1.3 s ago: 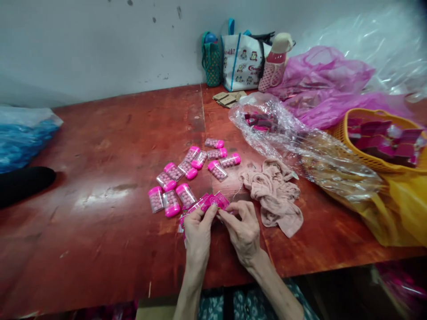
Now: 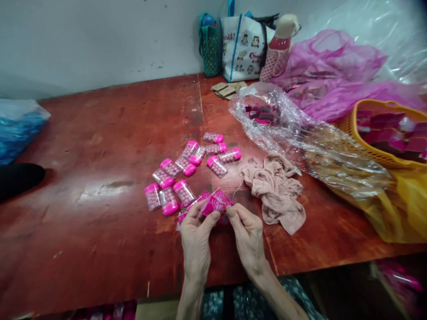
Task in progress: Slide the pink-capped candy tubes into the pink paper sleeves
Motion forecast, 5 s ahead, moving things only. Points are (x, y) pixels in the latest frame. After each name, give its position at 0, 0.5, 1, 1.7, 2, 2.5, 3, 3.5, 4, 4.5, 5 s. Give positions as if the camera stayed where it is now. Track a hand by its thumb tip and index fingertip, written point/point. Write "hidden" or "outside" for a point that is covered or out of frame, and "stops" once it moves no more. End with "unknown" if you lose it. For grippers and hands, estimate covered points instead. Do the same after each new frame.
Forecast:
pink-capped candy tube: (217, 166) (217, 166) (215, 164) (209, 204) (215, 208) (220, 207) (217, 214) (214, 211) (211, 216) (205, 215) (209, 215)
pink printed sleeve: (216, 204) (211, 214) (191, 210) (183, 206) (188, 208) (191, 206) (191, 208) (187, 206) (185, 209) (178, 203) (183, 200)
left hand: (217, 210)/(210, 202) (210, 212)/(212, 212) (175, 204)/(174, 204) (170, 203)/(170, 204) (179, 201)/(178, 201) (197, 204)/(193, 199) (195, 202)/(192, 192) (191, 202)/(192, 193) (193, 203)/(186, 194) (187, 207)/(197, 203) (194, 208)/(210, 203)
right hand: (229, 208)/(226, 225) (218, 214)/(215, 222) (220, 169)/(221, 168) (205, 211)/(212, 208) (210, 215)/(216, 211) (217, 212)/(219, 209) (216, 221)/(216, 216) (216, 218)/(211, 205) (212, 222)/(209, 207) (214, 227)/(207, 207) (213, 226)/(210, 209)

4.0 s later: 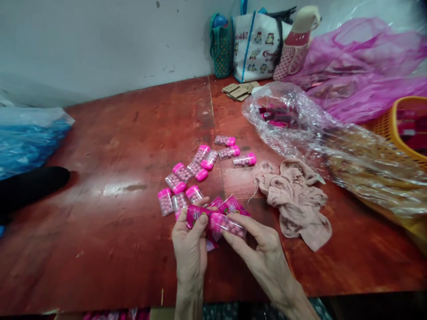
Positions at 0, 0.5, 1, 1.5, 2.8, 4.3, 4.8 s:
pink printed sleeve: (199, 218) (193, 213) (197, 208) (204, 206) (212, 207) hidden hidden
pink printed sleeve: hidden hidden hidden hidden hidden (216, 221) (222, 213)
beige cloth rag: (294, 199) (294, 199) (294, 199) (294, 199) (294, 199) (292, 189) (293, 197)
left hand: (208, 213)/(200, 202) (203, 218)/(212, 213) (209, 219)/(225, 214) (216, 220)/(229, 210) (220, 218)/(228, 218) unknown
right hand: (228, 234)/(224, 217) (231, 239)/(224, 219) (230, 238)/(227, 221) (230, 239)/(228, 220) (232, 234)/(223, 236) (270, 202)/(272, 196) (244, 216)/(236, 216)

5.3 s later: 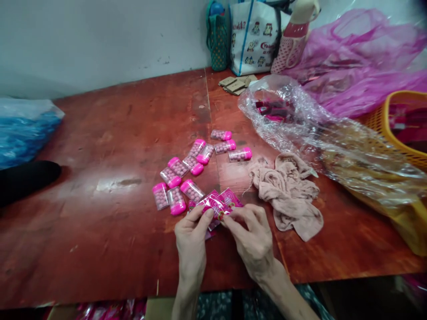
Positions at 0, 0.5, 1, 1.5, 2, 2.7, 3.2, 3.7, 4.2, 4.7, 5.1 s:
pink-capped candy tube: (192, 190) (192, 190) (192, 190) (192, 190) (192, 190) (192, 190) (192, 190) (192, 190) (192, 190) (191, 190) (191, 215)
pink printed sleeve: (216, 209) (221, 215) (219, 220) (218, 226) (219, 222) (212, 222) (166, 224) (161, 227) (172, 224) (158, 225) (158, 222)
left hand: (211, 211)/(210, 205) (219, 213)/(218, 209) (211, 213)/(212, 215) (211, 217)/(216, 225) (209, 216)/(206, 218) (216, 226)/(219, 225) (158, 223)/(157, 216) (153, 224)/(158, 218) (158, 222)/(163, 218) (146, 224)/(149, 220) (153, 225)/(152, 223)
right hand: (230, 222)/(222, 214) (231, 216)/(227, 225) (229, 218)/(225, 231) (223, 220)/(225, 235) (229, 216)/(225, 231) (223, 219)/(219, 230) (195, 196)/(201, 195) (167, 237)/(167, 224) (173, 233)/(173, 232) (196, 195)/(196, 193) (193, 218)/(194, 219)

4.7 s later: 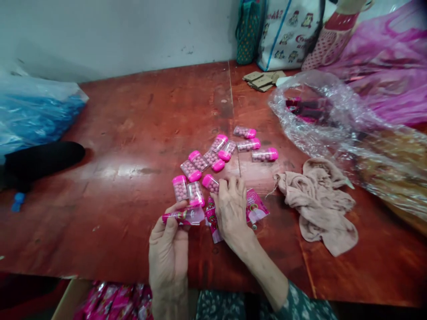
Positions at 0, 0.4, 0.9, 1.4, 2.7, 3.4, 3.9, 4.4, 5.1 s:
pink-capped candy tube: (212, 185) (220, 211) (230, 212) (221, 213) (222, 216) (224, 215) (234, 231) (235, 227) (226, 225)
pink printed sleeve: (183, 217) (184, 214) (197, 209) (191, 202) (193, 197) (201, 191) (227, 196) (234, 193) (225, 195)
left hand: (174, 215)/(177, 211) (181, 217)/(180, 214) (198, 210)/(194, 201) (197, 201)/(201, 193) (197, 200)/(223, 200) (211, 205)/(231, 204) (230, 218)/(240, 228) (232, 215)/(234, 219) (226, 215)/(227, 218)
right hand: (218, 191)/(217, 188) (223, 215)/(222, 215) (230, 218)/(225, 212) (218, 223)/(216, 209) (219, 222)/(213, 218) (222, 222)/(216, 227) (242, 202)/(241, 224) (248, 209)/(245, 230) (236, 208)/(232, 231)

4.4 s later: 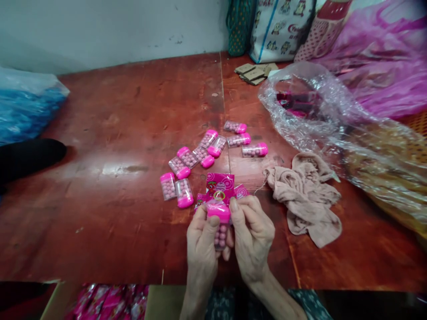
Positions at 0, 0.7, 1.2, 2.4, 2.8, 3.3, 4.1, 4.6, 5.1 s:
pink-capped candy tube: (219, 225) (210, 224) (206, 209) (247, 193) (253, 192) stops
pink printed sleeve: (220, 190) (210, 193) (184, 184) (177, 202) (198, 208) (208, 211) (205, 210) (206, 218) (187, 216)
left hand: (217, 213)/(220, 217) (211, 213)/(213, 216) (194, 206)/(198, 201) (181, 195)/(190, 195) (207, 204)/(216, 208) (200, 203)/(196, 204) (194, 205)/(195, 212) (199, 213)/(194, 203) (190, 214)/(182, 204)
right hand: (233, 206)/(229, 228) (221, 206)/(217, 229) (211, 219)/(208, 201) (245, 199)/(244, 183) (214, 207)/(217, 205) (219, 201)/(221, 216) (217, 202)/(218, 213) (219, 203)/(214, 207) (255, 193)/(252, 187)

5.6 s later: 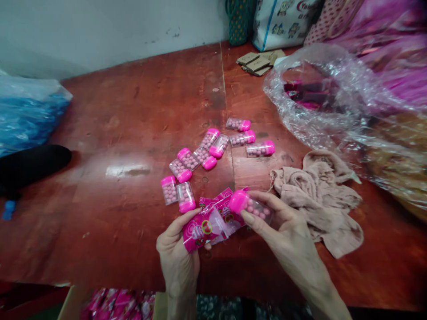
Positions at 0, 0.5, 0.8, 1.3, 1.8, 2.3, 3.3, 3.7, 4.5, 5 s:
pink-capped candy tube: (250, 206) (242, 215) (243, 230) (243, 225) (243, 221) (245, 229) (241, 227) (240, 226) (244, 222) (241, 225)
pink printed sleeve: (204, 230) (208, 231) (212, 234) (208, 238) (209, 231) (211, 231) (211, 196) (205, 195) (218, 187) (210, 193)
left hand: (201, 225)/(196, 212) (209, 223)/(203, 214) (214, 225)/(210, 217) (216, 226)/(214, 218) (213, 222)/(213, 217) (212, 220)/(214, 216) (224, 205)/(224, 209) (221, 198)/(232, 193) (233, 197)/(246, 193) (229, 203)/(248, 207)
right hand: (245, 212)/(245, 196) (237, 218)/(235, 204) (240, 239)/(234, 221) (240, 234)/(229, 214) (236, 231)/(228, 211) (240, 242)/(227, 216) (231, 238)/(227, 233) (228, 234)/(224, 224) (229, 226)/(227, 230) (225, 231)/(225, 225)

